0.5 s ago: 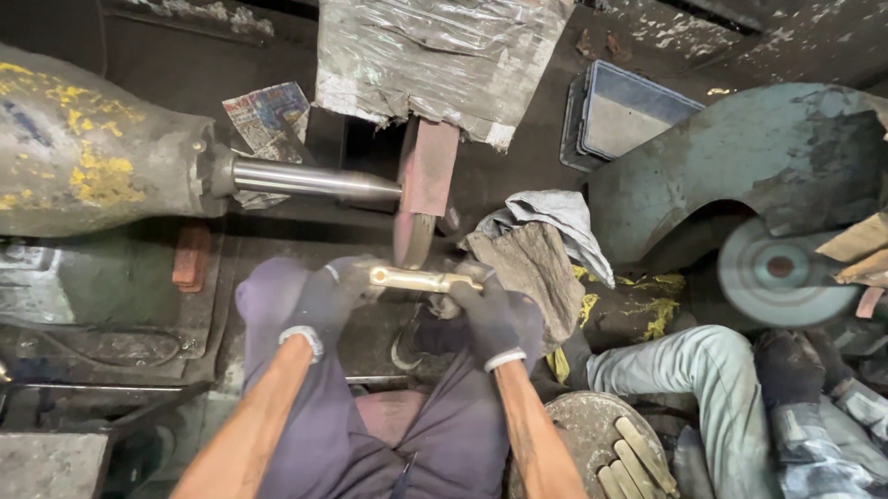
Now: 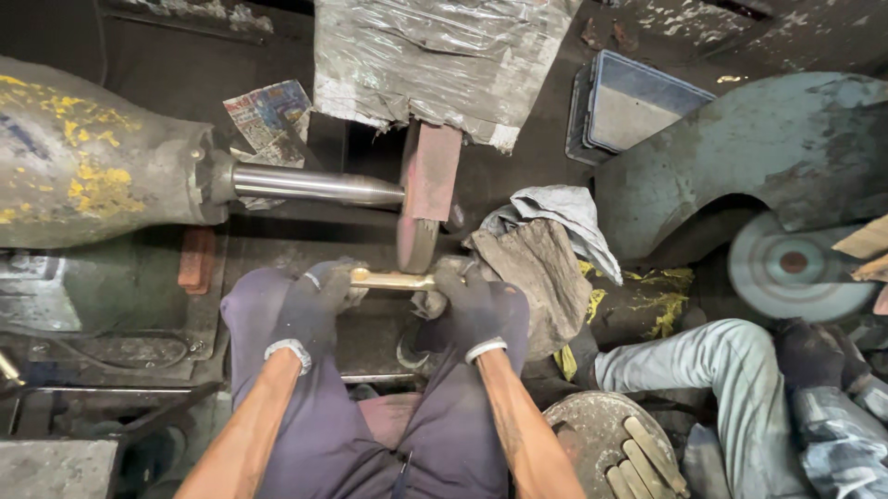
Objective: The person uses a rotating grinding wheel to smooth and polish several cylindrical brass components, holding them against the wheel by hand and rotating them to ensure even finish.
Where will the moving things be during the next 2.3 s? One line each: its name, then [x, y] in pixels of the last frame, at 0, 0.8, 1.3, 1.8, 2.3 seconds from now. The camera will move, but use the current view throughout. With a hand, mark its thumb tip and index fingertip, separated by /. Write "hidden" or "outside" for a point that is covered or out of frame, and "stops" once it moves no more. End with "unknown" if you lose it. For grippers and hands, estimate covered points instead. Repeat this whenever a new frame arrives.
long brass handle piece: [393, 280] [404, 279] [424, 291] [430, 429] [466, 417]
left hand: [346, 272]/[362, 268] [358, 270]/[371, 270] [376, 274]/[390, 279] [452, 351]/[468, 338] [393, 391]/[425, 374]
right hand: [449, 275]/[446, 269] [443, 287]/[447, 266] [470, 301]/[460, 298] [422, 475]/[408, 426] [454, 434]/[467, 415]

